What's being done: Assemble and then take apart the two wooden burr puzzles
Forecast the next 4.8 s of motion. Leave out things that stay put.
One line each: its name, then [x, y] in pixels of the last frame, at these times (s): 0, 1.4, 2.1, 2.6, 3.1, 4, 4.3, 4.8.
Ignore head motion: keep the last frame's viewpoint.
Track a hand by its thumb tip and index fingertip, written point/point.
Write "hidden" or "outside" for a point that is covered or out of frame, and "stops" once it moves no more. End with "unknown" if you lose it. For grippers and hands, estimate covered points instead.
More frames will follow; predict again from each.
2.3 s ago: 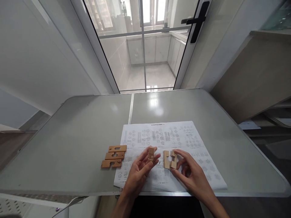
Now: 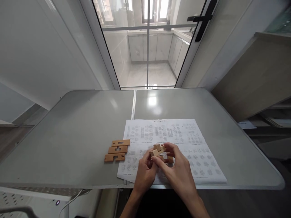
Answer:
light wooden notched block 1: [157, 148] [155, 159] [160, 158] [154, 153] [155, 153] [160, 158] [162, 159] [163, 161]
light wooden notched block 2: [159, 155] [157, 155] [160, 154] [154, 148] [154, 148] [157, 154] [158, 155] [158, 156]
light wooden notched block 3: [170, 160] [170, 160] [170, 160] [169, 154] [170, 155] [167, 155] [167, 156] [168, 159]
left hand: [160, 155]/[162, 148] [154, 152]/[158, 151] [167, 168]/[161, 149] [162, 161]/[153, 143] [163, 160]/[154, 142] [169, 171]/[160, 148] [172, 174]/[161, 149] [171, 177]/[161, 150]
right hand: [156, 155]/[163, 145] [165, 160]/[160, 156] [167, 158]/[164, 155] [171, 159]/[173, 152] [173, 160]/[172, 152] [167, 162]/[171, 156] [168, 163]/[174, 156] [169, 165]/[175, 159]

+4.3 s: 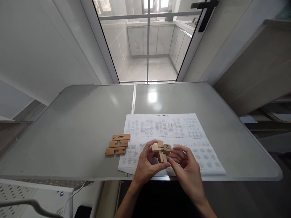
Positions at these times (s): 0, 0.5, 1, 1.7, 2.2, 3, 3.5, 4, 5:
light wooden notched block 1: [161, 152] [162, 153] [164, 153] [169, 157] [170, 160] [167, 158] [167, 158] [166, 159] [162, 157]
light wooden notched block 2: [157, 148] [158, 149] [160, 148] [165, 153] [167, 154] [163, 153] [164, 154] [163, 155] [161, 152]
light wooden notched block 3: [167, 150] [168, 152] [170, 150] [174, 156] [175, 160] [172, 157] [172, 158] [169, 158] [163, 157]
left hand: [171, 166]/[161, 143] [171, 170]/[161, 144] [173, 165]/[163, 143] [175, 170]/[169, 146] [175, 176]/[171, 149] [173, 167]/[167, 149] [173, 167]/[167, 150] [172, 168]/[167, 149] [173, 172]/[164, 147]
right hand: [168, 156]/[173, 149] [168, 158]/[175, 153] [177, 149]/[170, 146] [177, 153]/[175, 152] [179, 158]/[177, 155] [174, 155]/[179, 157] [173, 155]/[169, 149] [171, 155]/[168, 150] [169, 155]/[165, 150]

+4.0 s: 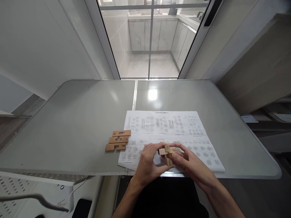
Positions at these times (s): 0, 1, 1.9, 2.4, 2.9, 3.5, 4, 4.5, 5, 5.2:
light wooden notched block 1: [168, 155] [164, 154] [168, 156] [192, 124] [194, 115] stops
light wooden notched block 2: [165, 151] [163, 149] [163, 154] [191, 124] [194, 115] stops
light wooden notched block 3: [171, 155] [165, 154] [170, 157] [192, 123] [195, 114] stops
flat brown piece with closed slot: [121, 133] [121, 133] [121, 133] [121, 133] [121, 133] [121, 133] [120, 134] [132, 133] [155, 133] [154, 133]
flat brown piece with cross notch: [119, 139] [119, 139] [119, 139] [119, 139] [119, 139] [119, 139] [119, 140] [134, 139] [157, 140] [156, 139]
flat brown piece marked 3: [115, 147] [115, 147] [115, 147] [115, 147] [115, 147] [115, 147] [116, 147] [131, 148] [156, 148] [154, 148]
left hand: [173, 165]/[168, 146] [174, 169]/[164, 143] [173, 167]/[168, 146] [167, 157]/[165, 143] [165, 155]/[167, 146] [161, 153]/[165, 147] [121, 140]/[112, 129] [134, 141]/[126, 129] [157, 144]/[151, 127] [150, 145]/[148, 133]
right hand: [173, 152]/[169, 147] [170, 152]/[166, 147] [173, 150]/[176, 165] [195, 125]/[192, 133] unknown

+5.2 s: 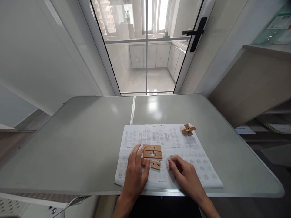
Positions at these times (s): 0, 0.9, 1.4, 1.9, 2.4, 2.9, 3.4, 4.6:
flat brown piece with closed slot: [152, 148] [152, 148] [151, 148] [154, 144] [160, 146] [159, 145] [157, 146] [154, 148]
flat brown piece marked 3: [151, 163] [150, 164] [150, 165] [149, 164] [143, 157] [153, 155] [153, 156] [149, 155]
left hand: [147, 160]/[146, 148] [149, 165]/[147, 160] [150, 169]/[146, 163] [147, 164]/[147, 164] [141, 160]/[144, 160] [152, 160]/[155, 157] [153, 160]/[155, 156] [148, 159]/[151, 155]
right hand: [169, 160]/[169, 167] [157, 155]/[157, 153] [155, 148]/[157, 147] [158, 145]/[158, 152] [164, 149]/[160, 151] [163, 150]/[159, 149] [163, 151]/[158, 149] [159, 156]/[154, 146]

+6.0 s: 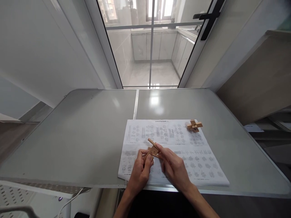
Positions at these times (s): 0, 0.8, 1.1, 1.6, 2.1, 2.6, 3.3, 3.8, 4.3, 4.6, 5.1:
flat brown piece with closed slot: [155, 145] [155, 145] [155, 146] [152, 149] [152, 149] [152, 154] [152, 155] [151, 152] [143, 147] [144, 148] [150, 156]
flat brown piece with cross notch: hidden hidden hidden hidden hidden hidden hidden hidden [157, 157] [162, 152] [162, 154]
flat brown piece marked 3: [151, 153] [152, 153] [151, 154] [154, 149] [154, 148] [155, 148] [155, 149] [152, 147] [144, 142] [144, 142] [152, 152]
right hand: [164, 156]/[156, 144] [163, 156]/[156, 144] [163, 157]/[155, 145] [161, 160]/[153, 147] [163, 161]/[152, 147] [163, 165]/[155, 155] [162, 163]/[155, 158] [164, 161]/[161, 154] [161, 159]/[160, 157] [168, 153]/[171, 162] [166, 157]/[163, 169]

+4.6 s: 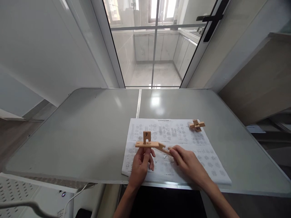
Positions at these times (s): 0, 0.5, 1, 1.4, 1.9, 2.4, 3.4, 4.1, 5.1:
flat brown piece with closed slot: [147, 145] [153, 152] [153, 152] [158, 154] [160, 157] [168, 153] [209, 139] stops
flat brown piece with cross notch: [165, 149] [166, 150] [167, 151] [162, 154] [159, 157] [166, 155] [209, 138] stops
flat brown piece marked 3: [147, 139] [154, 149] [154, 149] [156, 150] [156, 151] [164, 149] [207, 137] stops
left hand: [151, 148]/[153, 154] [158, 153]/[157, 163] [158, 155]/[155, 166] [159, 157]/[159, 168] [161, 163]/[161, 170] [163, 158]/[166, 164] [162, 156]/[165, 158] [160, 154]/[161, 165] [160, 154]/[159, 175]
right hand: [170, 150]/[173, 159] [169, 153]/[166, 165] [172, 157]/[167, 162] [167, 162]/[160, 166] [165, 166]/[159, 172] [169, 162]/[166, 172] [183, 154]/[182, 159] [178, 158]/[176, 162] [181, 145]/[179, 150]

